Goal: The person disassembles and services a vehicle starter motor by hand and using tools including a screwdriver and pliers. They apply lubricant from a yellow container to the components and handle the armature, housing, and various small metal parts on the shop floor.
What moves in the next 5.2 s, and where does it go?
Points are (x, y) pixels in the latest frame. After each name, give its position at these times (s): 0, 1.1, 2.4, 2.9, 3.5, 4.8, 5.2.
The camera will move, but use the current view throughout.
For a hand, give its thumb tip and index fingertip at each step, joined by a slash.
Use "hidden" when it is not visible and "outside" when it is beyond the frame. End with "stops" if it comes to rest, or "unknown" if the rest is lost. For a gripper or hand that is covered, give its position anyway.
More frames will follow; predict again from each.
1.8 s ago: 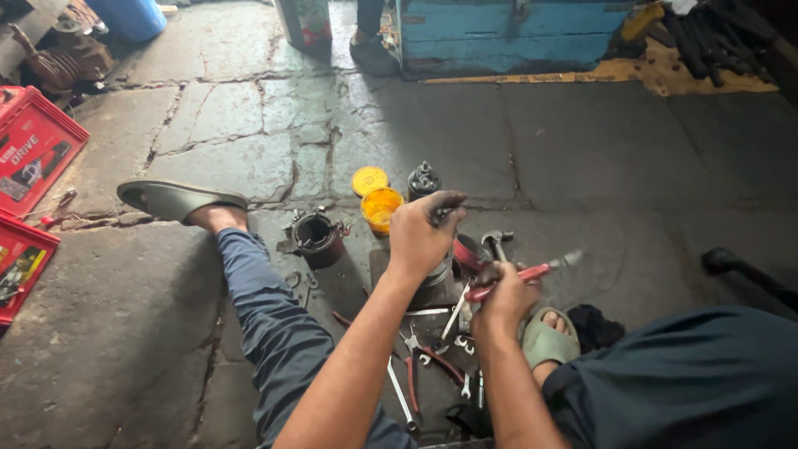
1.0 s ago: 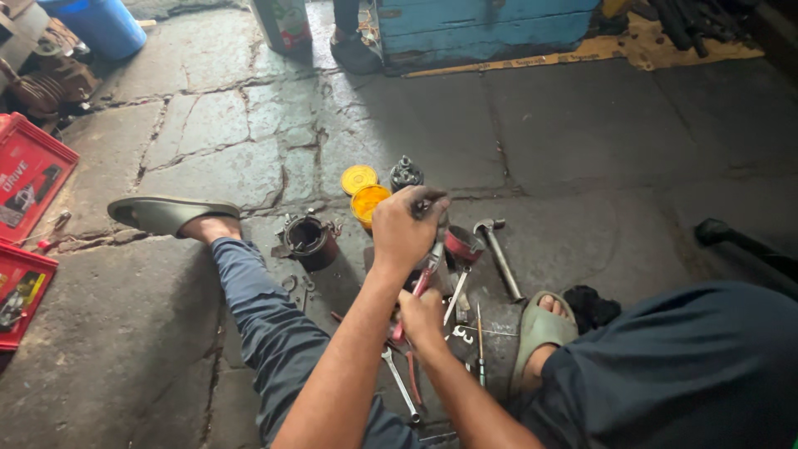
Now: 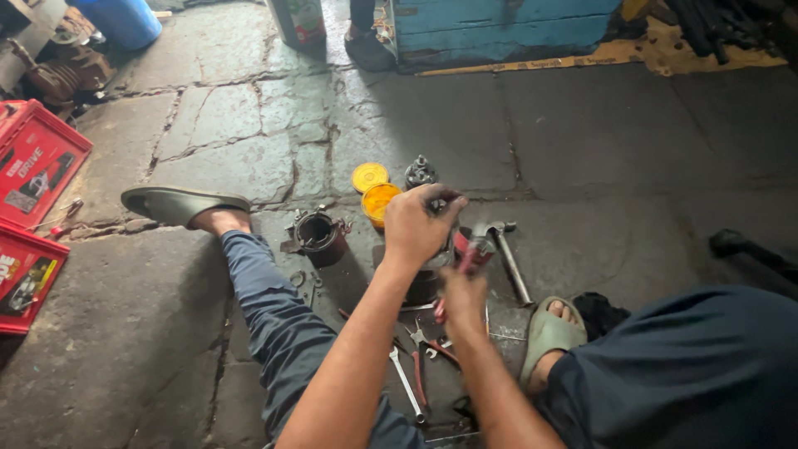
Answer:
red-handled pliers: (464, 267) (449, 273) (474, 275) (445, 280) (469, 286) (467, 319) (437, 323)
starter motor armature and housing assembly: (430, 252) (419, 247) (415, 256) (420, 249) (425, 257) (439, 257) (435, 260)
left hand: (464, 201)/(455, 193) (459, 202)/(449, 194) (461, 203)/(451, 200) (464, 213)/(451, 201) (458, 216)/(460, 208) (478, 197)/(463, 191) (473, 197)/(460, 193)
right hand: (443, 270)/(448, 273) (448, 265)/(433, 278) (474, 262)/(454, 265) (430, 281)/(428, 288) (461, 275)/(453, 281) (465, 306)/(456, 312) (419, 329)/(418, 329)

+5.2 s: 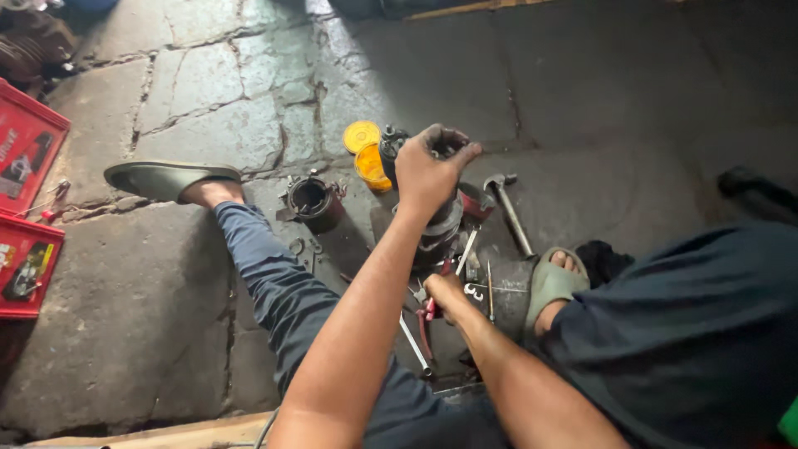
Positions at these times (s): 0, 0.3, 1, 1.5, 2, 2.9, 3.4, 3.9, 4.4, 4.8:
red-handled pliers: (440, 282) (456, 289) (469, 300) (443, 285) (467, 265) (485, 230) (506, 209) (478, 215) (479, 208) (490, 202)
right hand: (422, 289)/(421, 289) (450, 276)/(451, 278) (460, 286)/(458, 287) (435, 281)/(434, 286) (456, 239)/(452, 244) (466, 231)/(466, 233) (488, 222)/(491, 215) (470, 241)/(471, 221) (466, 235)/(474, 223) (473, 230)/(497, 207)

